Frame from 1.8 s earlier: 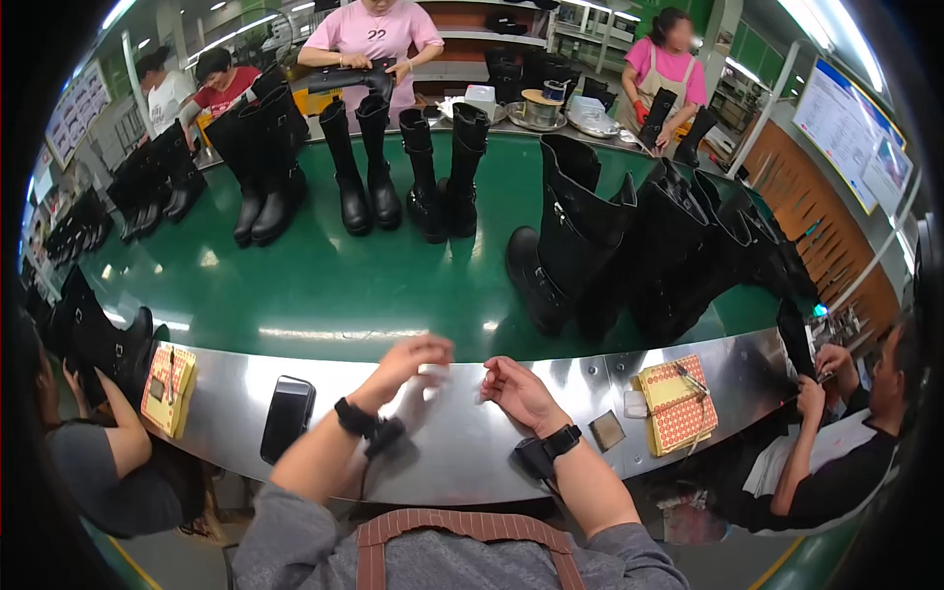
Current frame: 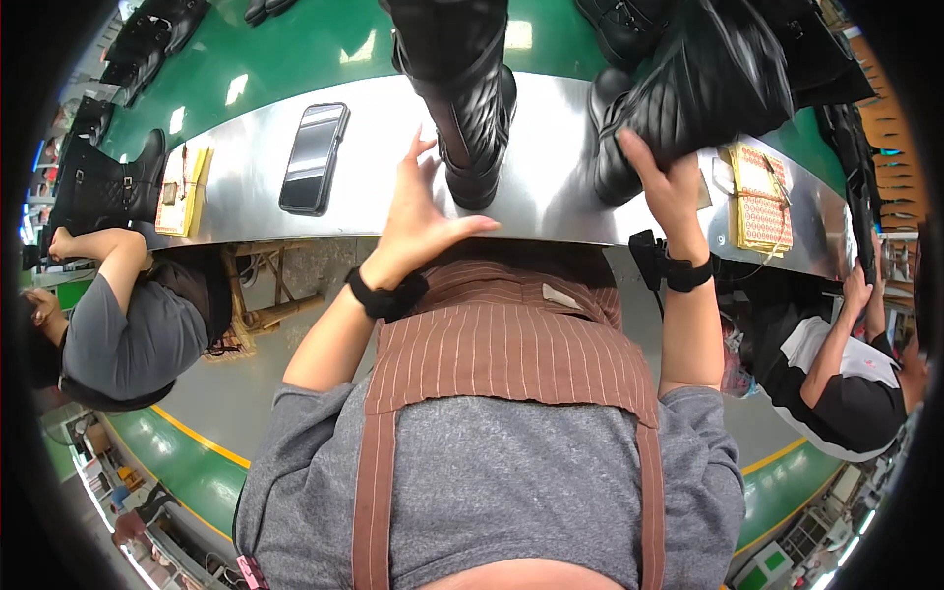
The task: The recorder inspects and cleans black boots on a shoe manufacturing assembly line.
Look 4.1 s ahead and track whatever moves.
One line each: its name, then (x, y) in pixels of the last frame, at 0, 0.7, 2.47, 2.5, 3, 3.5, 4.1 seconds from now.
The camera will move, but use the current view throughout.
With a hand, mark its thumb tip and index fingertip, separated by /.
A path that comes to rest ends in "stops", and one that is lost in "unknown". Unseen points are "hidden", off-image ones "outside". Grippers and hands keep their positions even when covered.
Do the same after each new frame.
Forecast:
black quilted tall boot: (460, 81) (474, 72) (408, 108) (408, 107) (408, 115) (532, 175) (506, 222)
black quilted tall boot: (686, 96) (679, 120) (666, 135) (667, 134) (653, 128) (609, 162) (588, 221)
left hand: (486, 221)/(411, 129) (499, 163)/(436, 109) (464, 139)/(482, 123) (462, 138)/(482, 122) (446, 138)/(481, 126) (451, 124)/(454, 77) (508, 76)/(484, 55)
right hand: (627, 143)/(635, 123) (465, 165)/(508, 105) (612, 161)/(591, 137) (615, 161)/(592, 137) (603, 174)/(571, 144) (590, 143)/(596, 99) (596, 124)/(555, 118)

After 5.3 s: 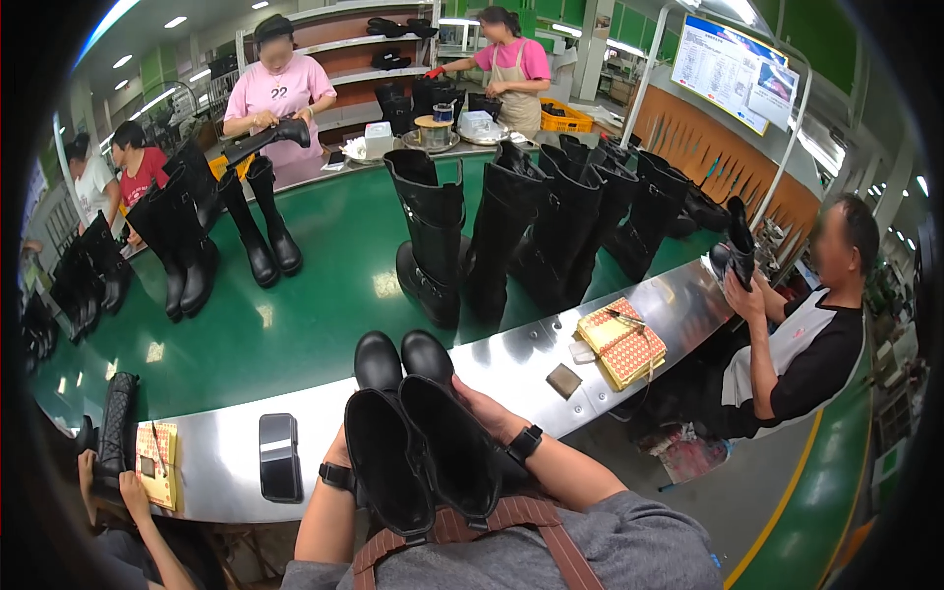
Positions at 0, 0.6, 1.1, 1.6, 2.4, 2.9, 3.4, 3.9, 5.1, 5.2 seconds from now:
black quilted tall boot: (383, 435) (379, 434) (373, 433) (368, 431) (357, 379) (359, 336) (350, 354) (336, 335) (490, 323) (462, 331)
black quilted tall boot: (445, 428) (437, 428) (430, 428) (425, 426) (425, 368) (438, 320) (433, 326) (412, 305) (427, 299) (420, 311)
left hand: (338, 386)/(380, 386) (339, 324)/(382, 324) (355, 296)/(399, 296) (372, 280)/(417, 280) (354, 377)/(397, 369) (336, 412)/(383, 392) (329, 421)/(365, 398) (328, 431)/(360, 407) (351, 393)/(348, 374) (393, 430)/(353, 397)
right hand: (454, 374)/(428, 387) (455, 376)/(429, 388) (449, 381)/(431, 391) (451, 376)/(428, 387) (464, 369)/(432, 376) (499, 378)/(465, 376) (491, 378)/(467, 372) (481, 386)/(451, 377) (450, 401)/(458, 361) (440, 392)/(457, 350)

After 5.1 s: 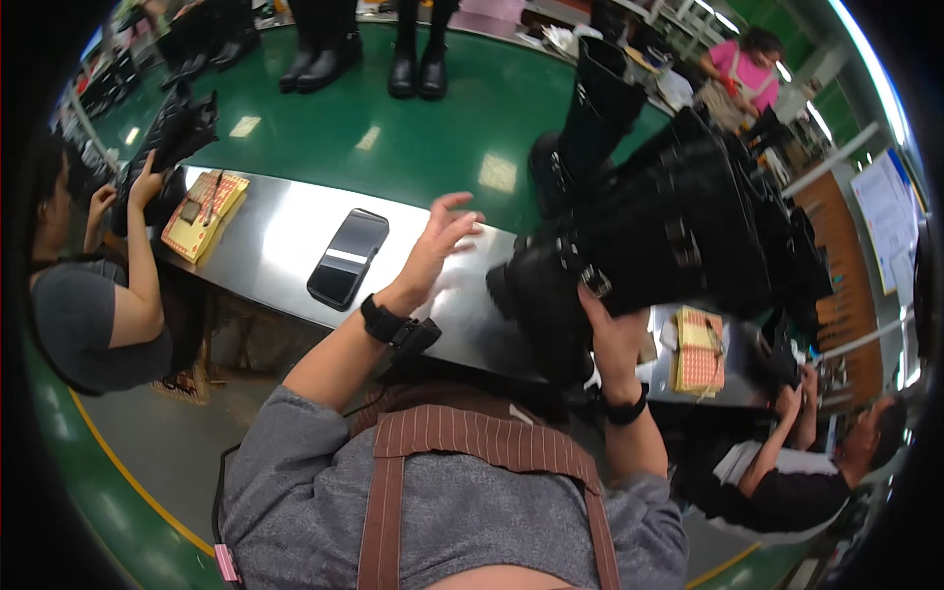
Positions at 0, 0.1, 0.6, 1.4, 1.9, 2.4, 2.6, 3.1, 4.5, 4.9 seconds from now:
black quilted tall boot: (642, 251) (609, 241) (604, 247) (508, 239) (473, 76) (520, 62) (522, 59) (543, 53) stops
black quilted tall boot: (612, 192) (597, 199) (537, 228) (523, 138) (445, 30) (484, 43) (485, 47) (511, 35) stops
black quilted tall boot: (587, 125) (587, 125) (587, 125) (587, 125) (587, 125) (587, 125) (587, 125) (587, 125) (546, 210) (511, 208)
black quilted tall boot: (668, 180) (668, 180) (668, 180) (668, 180) (668, 180) (668, 180) (668, 180) (668, 180) (639, 230) (657, 260)
left hand: (476, 232)/(477, 214) (500, 289)/(478, 236) (515, 342)/(511, 292) (506, 312)/(502, 253) (487, 134)/(446, 112) (503, 101)/(480, 83) (495, 109)/(479, 91) (484, 42)/(487, 43) (707, 180)/(683, 161) (661, 154)/(666, 79)
right hand: (574, 294)/(601, 263) (562, 281)/(598, 254) (549, 336)/(583, 295) (552, 357)/(554, 344) (566, 351)/(567, 345) (556, 372)/(563, 365) (557, 366)/(565, 360) (561, 347)/(567, 346) (567, 335)/(640, 287) (623, 306)/(639, 287)

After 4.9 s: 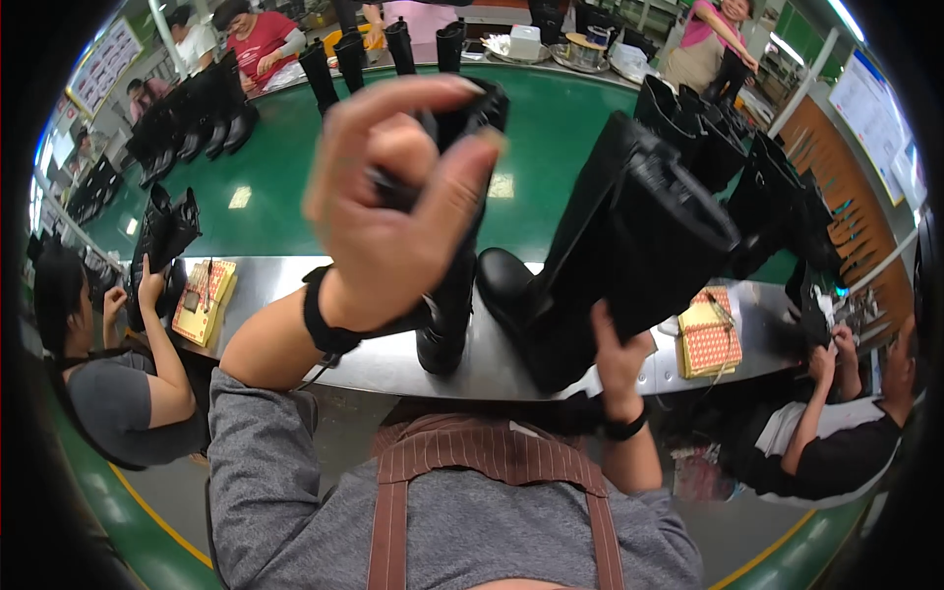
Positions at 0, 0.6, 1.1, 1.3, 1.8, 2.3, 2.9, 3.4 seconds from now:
black quilted tall boot: (450, 243) (435, 231) (418, 235) (409, 231) (394, 246) (391, 245) (405, 229) (423, 245)
black quilted tall boot: (612, 258) (663, 257) stops
left hand: (500, 166)/(451, 90) (428, 330)/(412, 271) (393, 269)/(367, 268) (353, 206)/(291, 181) (445, 331)/(436, 312) (448, 355)/(443, 331) (394, 337)/(300, 257) (427, 196)/(423, 136)
right hand: (588, 314)/(603, 290) (675, 348)/(719, 338) (459, 254)/(490, 240) (488, 246)/(500, 256) (477, 327)/(482, 330) (470, 332)/(475, 351) (461, 292)/(451, 309) (453, 280)/(444, 295)

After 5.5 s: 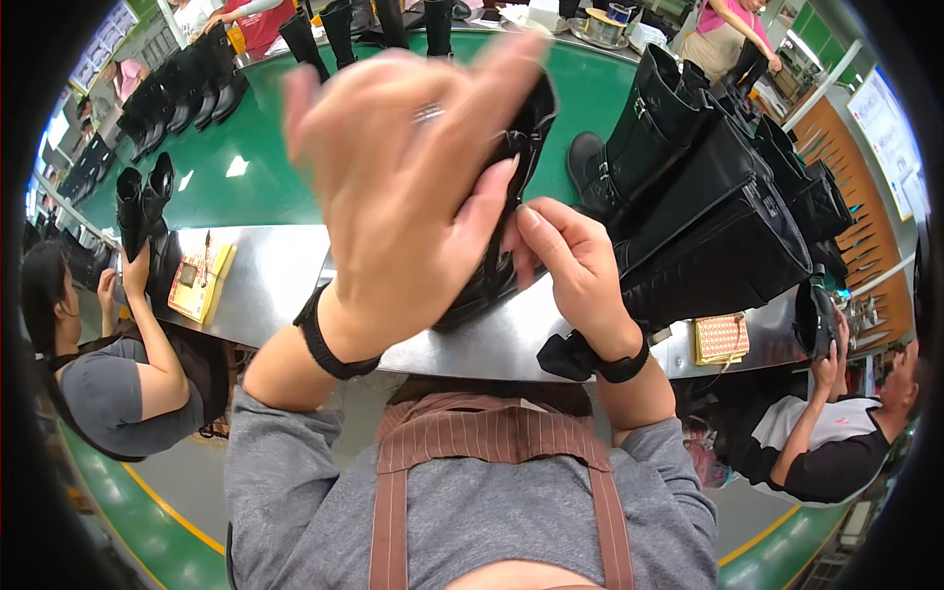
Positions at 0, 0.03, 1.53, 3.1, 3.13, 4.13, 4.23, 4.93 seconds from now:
black quilted tall boot: (494, 221) (481, 206) (435, 202) stops
black quilted tall boot: (708, 243) (708, 243) (733, 245) (651, 261) (652, 260) (699, 256) (700, 257) (714, 275)
left hand: (486, 182)/(484, 74) (480, 195)/(427, 87) (643, 251)/(634, 185) (573, 334)/(568, 347) (576, 333)/(572, 347) (660, 285)/(654, 308) (662, 270)/(656, 299) (737, 246)/(725, 287)
right hand: (523, 214)/(503, 241) (527, 215)/(506, 244) (743, 304)/(789, 308) (594, 356)/(612, 324) (593, 356)/(612, 325) (742, 241)/(753, 186) (740, 238)/(756, 175) (587, 346)/(615, 298)

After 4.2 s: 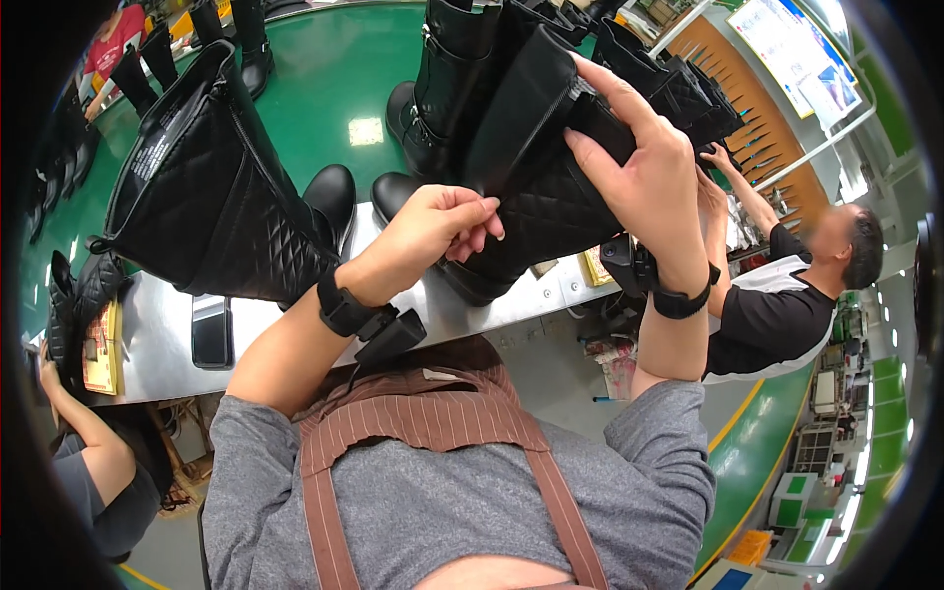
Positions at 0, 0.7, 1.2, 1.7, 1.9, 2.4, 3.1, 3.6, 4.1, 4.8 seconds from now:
black quilted tall boot: (229, 199) (229, 199) (229, 199) (220, 225) (232, 245) (218, 256) (265, 143) (430, 230) (211, 191) (171, 199)
black quilted tall boot: (538, 177) (563, 193) (518, 190) (520, 208) (502, 222) (505, 218) (220, 283) (336, 133) (310, 153) (269, 125)
left hand: (500, 202)/(502, 234) (553, 148)/(555, 200) (343, 350)/(320, 350) (324, 292)/(305, 261) (278, 285)/(300, 256) (292, 307)/(313, 273) (303, 373)/(304, 339) (248, 262)/(267, 230) (195, 278)/(230, 242) (164, 294)/(189, 254)
right hand: (578, 145)/(582, 74) (451, 300)/(469, 244) (452, 303)/(457, 263) (441, 302)/(441, 269) (480, 292)/(448, 270) (456, 292)/(425, 273) (385, 232)/(403, 187) (379, 211)/(334, 227) (365, 204)/(314, 213) (339, 194)/(299, 198)

